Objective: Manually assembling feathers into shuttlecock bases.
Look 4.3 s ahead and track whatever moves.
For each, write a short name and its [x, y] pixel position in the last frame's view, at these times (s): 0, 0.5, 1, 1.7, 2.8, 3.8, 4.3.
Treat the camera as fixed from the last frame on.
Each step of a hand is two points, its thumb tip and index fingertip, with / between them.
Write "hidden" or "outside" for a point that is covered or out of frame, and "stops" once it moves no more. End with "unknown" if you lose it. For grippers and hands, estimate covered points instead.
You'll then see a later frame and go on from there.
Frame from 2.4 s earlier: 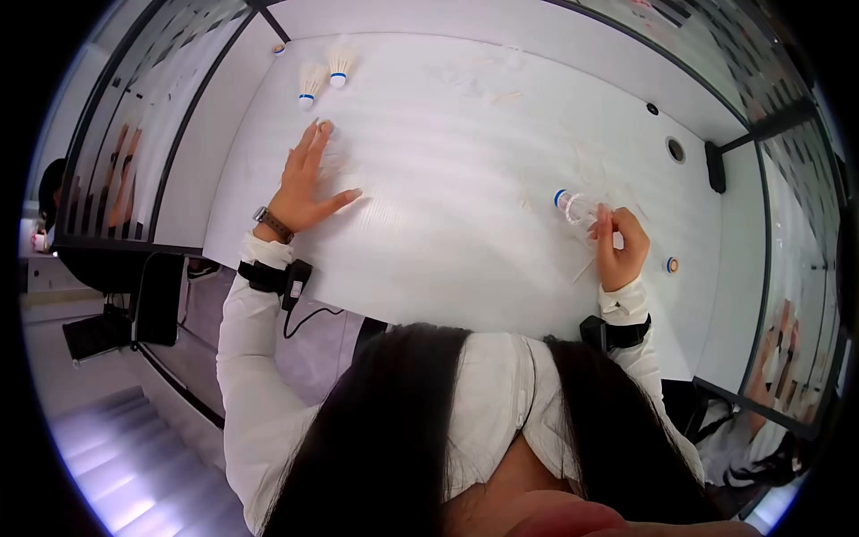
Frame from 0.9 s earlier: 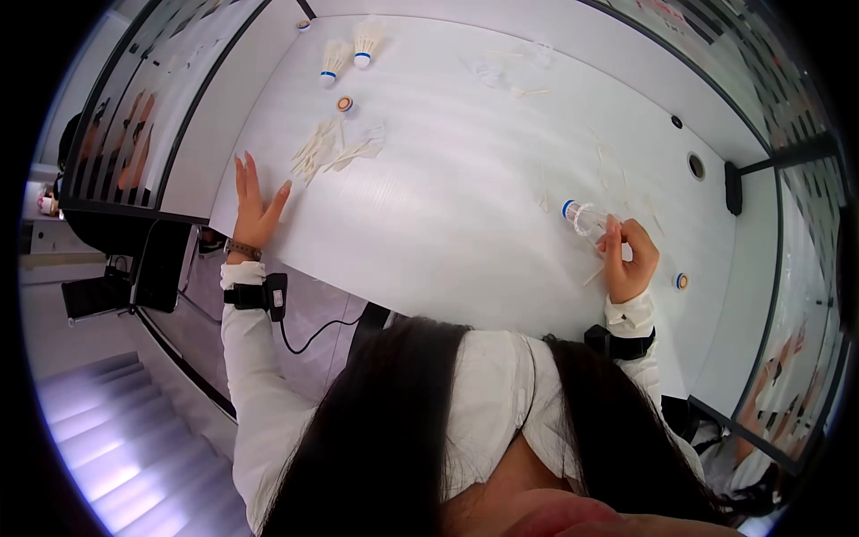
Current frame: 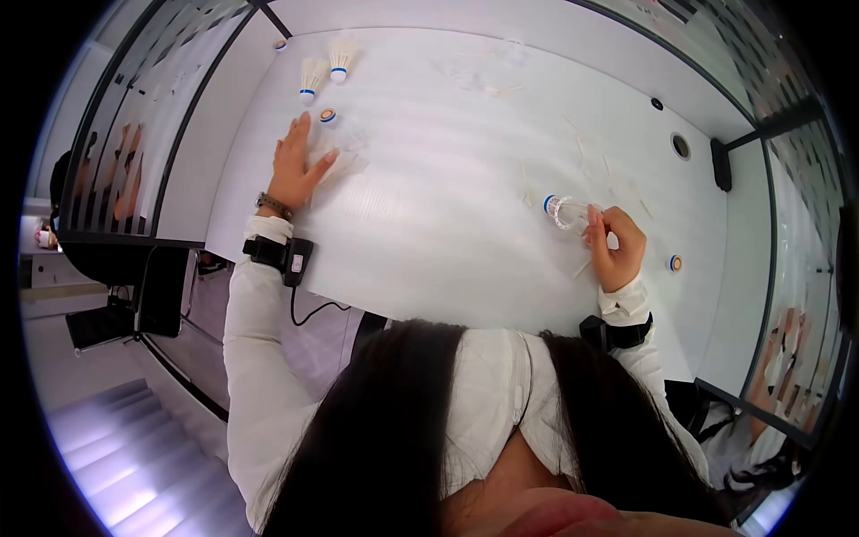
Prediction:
partly assembled shuttlecock: [565, 212] [566, 212] [577, 212] [605, 196] [549, 237] [547, 250] [564, 290]
cork base with blue band: [327, 117] [404, 106] [514, 119] [556, 132] stops
pile of white feathers: [336, 158] [399, 153] [452, 169] [537, 203] [563, 177] stops
white plastic shuttlecock frame: [356, 145] [417, 146] [517, 172] [570, 196] stops
left hand: [332, 157]/[306, 116] [422, 174]/[407, 109] [513, 186]/[516, 129] [540, 187]/[537, 98] [544, 252]/[553, 238] [540, 268]/[554, 246] [558, 303]/[570, 290]
right hand: [591, 212]/[593, 228] [590, 213]/[592, 224] [601, 213]/[602, 224] [628, 204]/[625, 221] [572, 233]/[578, 244] [594, 222]/[593, 202] [584, 252]/[563, 228]

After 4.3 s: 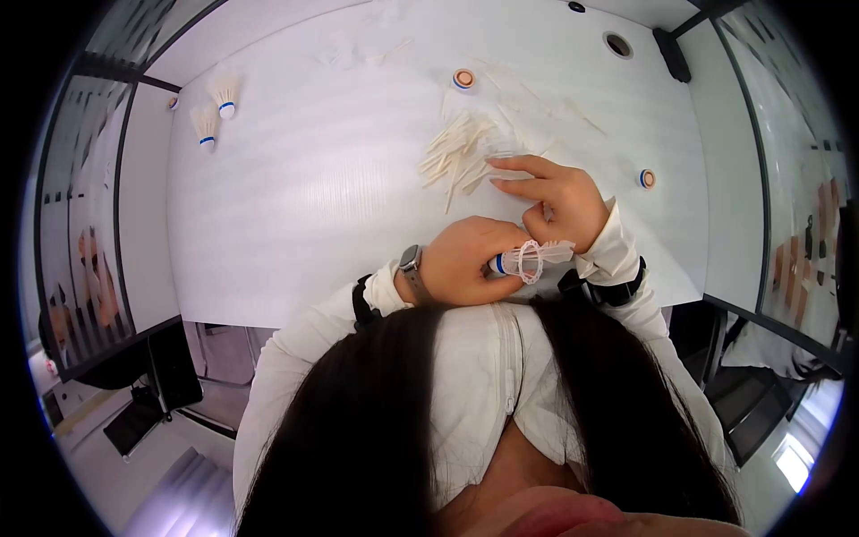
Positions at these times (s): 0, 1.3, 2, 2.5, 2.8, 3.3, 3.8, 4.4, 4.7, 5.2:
partly assembled shuttlecock: [525, 262] [479, 221] [465, 187] [478, 195] [477, 193] [474, 192] [478, 190] [479, 191] [486, 201] [486, 206]
single white feather: hidden [532, 180] [537, 183] [527, 184] [526, 185] [518, 192] [514, 196] [516, 192] [522, 182] [520, 190]
left hand: [522, 278]/[531, 261] [501, 225]/[494, 213] [501, 211]/[477, 165] [508, 216]/[489, 168] [503, 213]/[485, 163] [506, 211]/[485, 163] [508, 210]/[491, 144] [506, 208]/[493, 144] [513, 224]/[502, 185] [512, 230]/[499, 197]
right hand: [539, 208]/[505, 189] [521, 182]/[525, 196] [541, 181]/[537, 188] [530, 186]/[530, 186] [529, 188]/[533, 191] [522, 202]/[527, 195] [519, 207]/[527, 198] [521, 199]/[526, 195] [518, 188]/[533, 198] [529, 183]/[535, 189]

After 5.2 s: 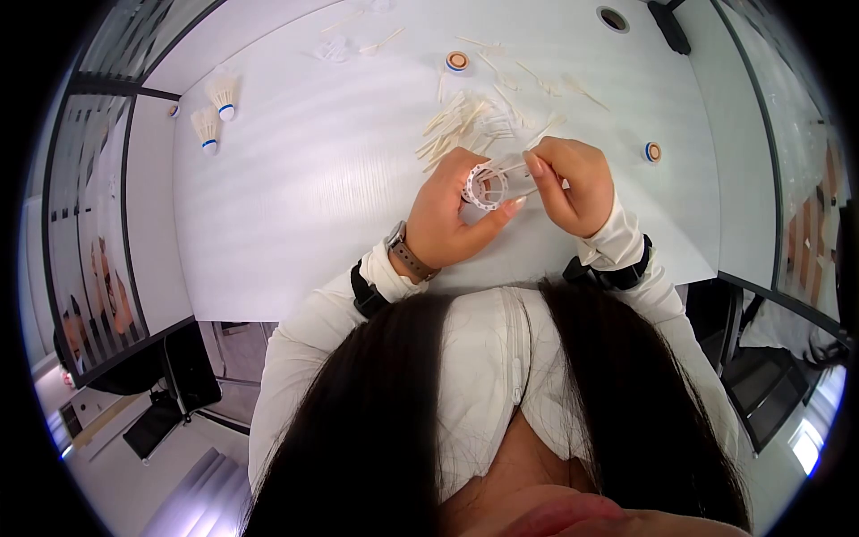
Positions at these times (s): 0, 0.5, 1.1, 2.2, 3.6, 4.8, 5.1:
partly assembled shuttlecock: [485, 185] [491, 193] [491, 198] [487, 192] [418, 180] [427, 163] [425, 162]
white plastic shuttlecock frame: [499, 125] [499, 125] [499, 125] [499, 125] [499, 125] [573, 106] [570, 105]
left hand: [513, 208]/[498, 176] [513, 217]/[506, 179] [521, 229]/[498, 188] [514, 211]/[500, 184] [460, 172]/[441, 133] [466, 168]/[449, 121] [465, 166]/[445, 120]
right hand: [526, 159]/[533, 165] [528, 166]/[530, 170] [520, 179]/[529, 187] [507, 176]/[516, 178] [507, 180]/[504, 161] [583, 121]/[584, 115] [587, 114]/[589, 115]

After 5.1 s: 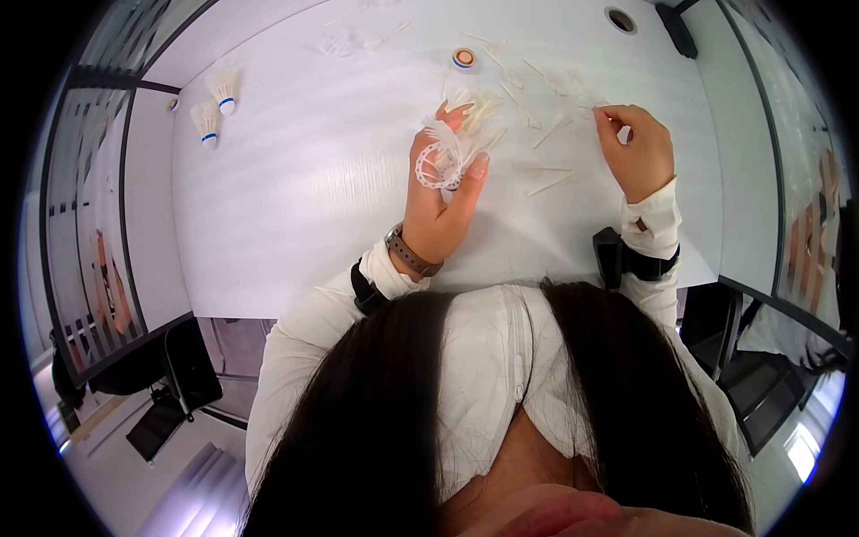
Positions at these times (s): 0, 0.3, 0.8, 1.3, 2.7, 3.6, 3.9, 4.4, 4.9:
partly assembled shuttlecock: [440, 161] [443, 165] [457, 160] [466, 166] [459, 183] [484, 213] [484, 197] [483, 167] [487, 170]
pile of white feathers: [475, 125] [488, 130] [497, 120] [504, 129] stops
single white feather: hidden hidden hidden hidden [530, 163] [559, 163] [551, 156] [551, 171] [540, 169]
left hand: [481, 166]/[462, 118] [481, 169]/[467, 122] [493, 168]/[479, 123] [503, 176]/[481, 128] [503, 178]/[495, 155] [519, 209]/[504, 206] [519, 206]/[507, 178] [509, 188]/[498, 146] [517, 193]/[500, 143]
right hand: [602, 116]/[604, 117] [543, 164]/[536, 142] [521, 201]/[504, 156] [528, 182]/[517, 147] [539, 169]/[552, 181] [573, 137]/[574, 152] [554, 143]/[554, 158] [556, 169]/[561, 166] [539, 172]/[548, 170]

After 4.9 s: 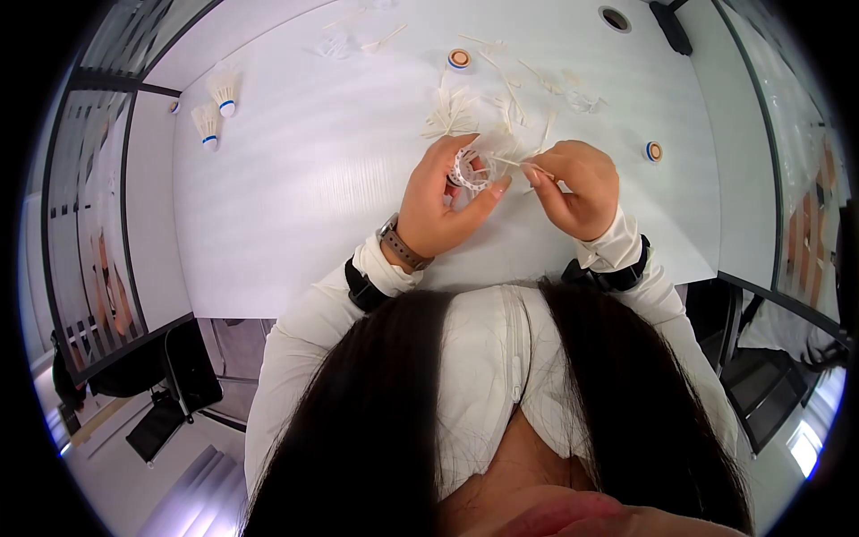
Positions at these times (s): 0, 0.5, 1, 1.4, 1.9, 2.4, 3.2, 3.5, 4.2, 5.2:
partly assembled shuttlecock: [472, 168] [481, 176] [482, 180] [482, 180] [481, 181] [482, 181] [430, 147] [433, 147] [436, 153] [453, 177]
single white feather: hidden hidden hidden hidden hidden hidden hidden [520, 158] [522, 142] [516, 140]
left hand: [502, 190]/[485, 142] [503, 198]/[496, 163] [504, 203]/[498, 169] [502, 203]/[502, 167] [503, 205]/[502, 173] [503, 205]/[502, 170] [460, 158]/[444, 138] [462, 160]/[447, 135] [475, 164]/[451, 131] [488, 181]/[483, 167]
right hand: [522, 168]/[531, 166] [514, 169]/[520, 168] [513, 172]/[516, 170] [511, 171]/[517, 180] [508, 177]/[521, 184] [504, 177]/[516, 183] [519, 176]/[507, 131] [526, 174]/[509, 123] [526, 154]/[518, 121] [522, 145]/[516, 158]

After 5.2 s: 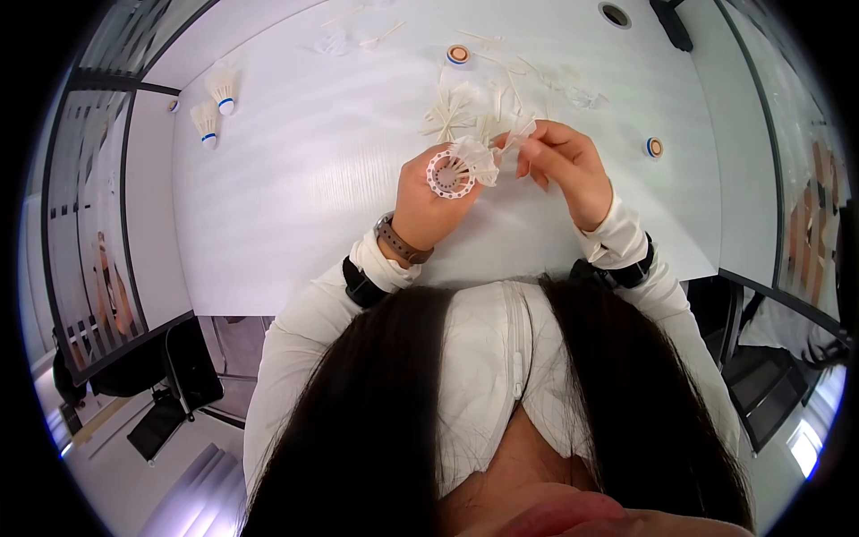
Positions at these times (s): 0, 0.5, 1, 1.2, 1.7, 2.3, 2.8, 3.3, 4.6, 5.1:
partly assembled shuttlecock: [454, 172] [457, 146] [471, 154] [478, 159] [481, 159] [483, 162] [483, 162] [483, 164] [442, 133] [421, 122]
single white feather: [517, 134] [532, 150] [517, 156] [520, 147] [518, 146] [515, 149] [515, 149] [512, 151] hidden hidden
left hand: [489, 176]/[484, 162] [479, 168]/[457, 122] [497, 175]/[469, 129] [494, 180]/[479, 133] [502, 182]/[491, 132] [496, 184]/[491, 134] [498, 184]/[491, 136] [496, 184]/[492, 137] [464, 151]/[444, 107] [442, 135]/[425, 101]
right hand: [523, 140]/[516, 153] [531, 156]/[525, 139] [524, 165]/[513, 146] [525, 156]/[522, 147] [535, 149]/[541, 156] [528, 152]/[535, 155] [531, 153]/[535, 155] [525, 156]/[532, 157] [516, 154]/[521, 133] [517, 189]/[494, 173]

